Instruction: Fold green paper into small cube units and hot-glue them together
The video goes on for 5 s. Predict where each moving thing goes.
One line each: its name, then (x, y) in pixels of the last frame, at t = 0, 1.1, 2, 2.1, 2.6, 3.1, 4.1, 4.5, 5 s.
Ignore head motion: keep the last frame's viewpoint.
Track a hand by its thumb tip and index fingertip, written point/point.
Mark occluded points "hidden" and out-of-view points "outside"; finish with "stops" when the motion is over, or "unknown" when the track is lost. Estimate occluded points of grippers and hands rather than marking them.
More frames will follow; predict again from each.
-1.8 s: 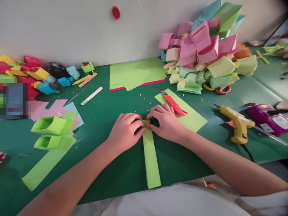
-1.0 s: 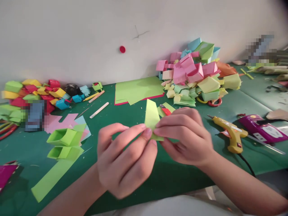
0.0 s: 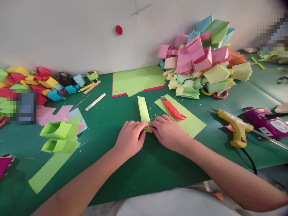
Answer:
green folded paper strip: (144, 114) (143, 113) (142, 113) (141, 116) (140, 156) (147, 156) (148, 158) (153, 157) (161, 157)
left hand: (144, 130)/(148, 129) (144, 128)/(145, 128) (146, 125)/(147, 122) (145, 125)/(146, 125) (146, 134)/(144, 141) (147, 130)/(144, 139) (144, 132)/(146, 135) (146, 134)/(145, 139) (149, 138)/(150, 139)
right hand: (152, 127)/(154, 129) (151, 124)/(153, 125) (151, 122)/(151, 125) (151, 124)/(151, 128) (153, 126)/(154, 133) (152, 130)/(154, 132) (153, 132)/(153, 134) (152, 134)/(157, 137) (154, 134)/(157, 138)

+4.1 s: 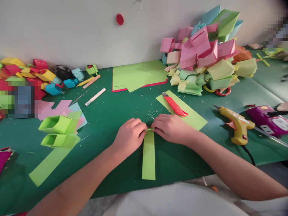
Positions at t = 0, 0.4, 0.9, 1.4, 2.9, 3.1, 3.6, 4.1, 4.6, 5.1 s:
green folded paper strip: (148, 153) (153, 152) (161, 152) (161, 152) (142, 114) (140, 115) (142, 114) (142, 113) (140, 112) (140, 113)
left hand: (144, 128)/(146, 131) (147, 130)/(146, 135) (149, 134)/(151, 135) (149, 133)/(151, 128) unknown
right hand: (153, 128)/(154, 130) (153, 130)/(157, 133) (155, 130)/(158, 134) (158, 131)/(157, 132) (155, 131)/(156, 138) (150, 124)/(149, 124) (149, 125)/(148, 125) (150, 123)/(150, 126) (150, 120)/(150, 122) (150, 122)/(151, 123)

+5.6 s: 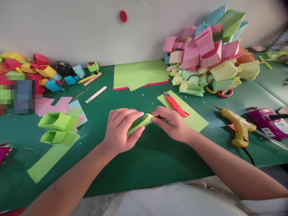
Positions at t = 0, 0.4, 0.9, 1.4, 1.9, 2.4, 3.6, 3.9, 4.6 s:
green folded paper strip: (141, 124) (146, 143) (145, 146) (145, 146) (142, 148) (142, 146) (144, 119) stops
left hand: (142, 126)/(144, 116) (147, 130)/(142, 136) (143, 130)/(144, 132) (142, 129)/(140, 135) (141, 133)/(139, 139) (141, 134)/(143, 131) (145, 130)/(146, 129) (144, 129)/(146, 131) (140, 126)/(141, 125)
right hand: (152, 119)/(152, 122) (153, 126)/(157, 131) (153, 130)/(156, 133) (151, 128)/(155, 134) (148, 134)/(151, 137) (149, 135)/(150, 133) (152, 126)/(152, 131) (150, 127)/(147, 129) (147, 124)/(146, 126)

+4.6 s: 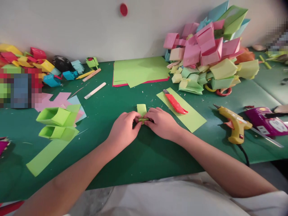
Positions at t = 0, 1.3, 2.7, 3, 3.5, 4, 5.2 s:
green folded paper strip: (142, 113) (138, 112) (149, 135) (148, 135) (147, 133) (147, 126) (142, 116)
left hand: (138, 122)/(140, 121) (140, 122)/(141, 118) (142, 126)/(142, 133) (144, 130)/(143, 135) (143, 129)/(144, 127) (140, 126)/(146, 127) (141, 122)/(140, 122)
right hand: (146, 120)/(144, 122) (145, 117)/(144, 117) (150, 125)/(149, 127) (150, 126)/(150, 130) (151, 127)/(147, 126) (155, 124)/(150, 126) (149, 118)/(145, 118)

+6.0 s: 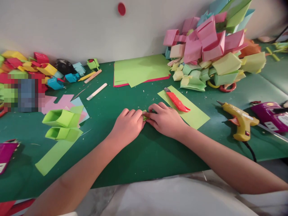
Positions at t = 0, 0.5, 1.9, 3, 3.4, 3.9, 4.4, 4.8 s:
green folded paper strip: (144, 115) (144, 116) (147, 126) (149, 126) (149, 128) (148, 125) (148, 121) (147, 121)
left hand: (144, 120)/(140, 120) (143, 121)/(142, 117) (145, 126)/(143, 128) (147, 128)/(145, 130) (146, 130)/(147, 130) (147, 129)/(149, 122) (152, 128)/(152, 116) (153, 127)/(152, 119)
right hand: (147, 119)/(146, 116) (147, 117)/(148, 117) (151, 122)/(152, 126) (153, 124)/(147, 122) (155, 127)/(152, 127) (157, 123)/(153, 126) (158, 121)/(154, 125) (158, 122)/(152, 127)

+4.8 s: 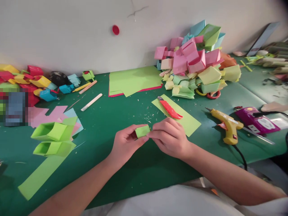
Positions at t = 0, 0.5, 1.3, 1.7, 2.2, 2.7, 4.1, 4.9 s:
green folded paper strip: (143, 131) (142, 131) (148, 136) (144, 138) (142, 139) (138, 129) (142, 134) (142, 133)
yellow hot glue gun: (228, 124) (228, 124) (228, 124) (226, 118) (206, 121) (174, 122) (175, 126) (175, 127)
left hand: (149, 137)/(148, 128) (147, 137)/(148, 132) (146, 140)/(152, 140) (144, 142)/(149, 140) (149, 145)/(146, 138) (143, 135)/(134, 127) (147, 140)/(144, 126) (147, 139)/(144, 125)
right hand: (153, 132)/(148, 137) (154, 134)/(148, 136) (221, 129)/(234, 136) (219, 130)/(229, 124) (196, 129)/(193, 132) (172, 136)/(168, 136) (173, 135)/(174, 136) (172, 137)/(173, 137)

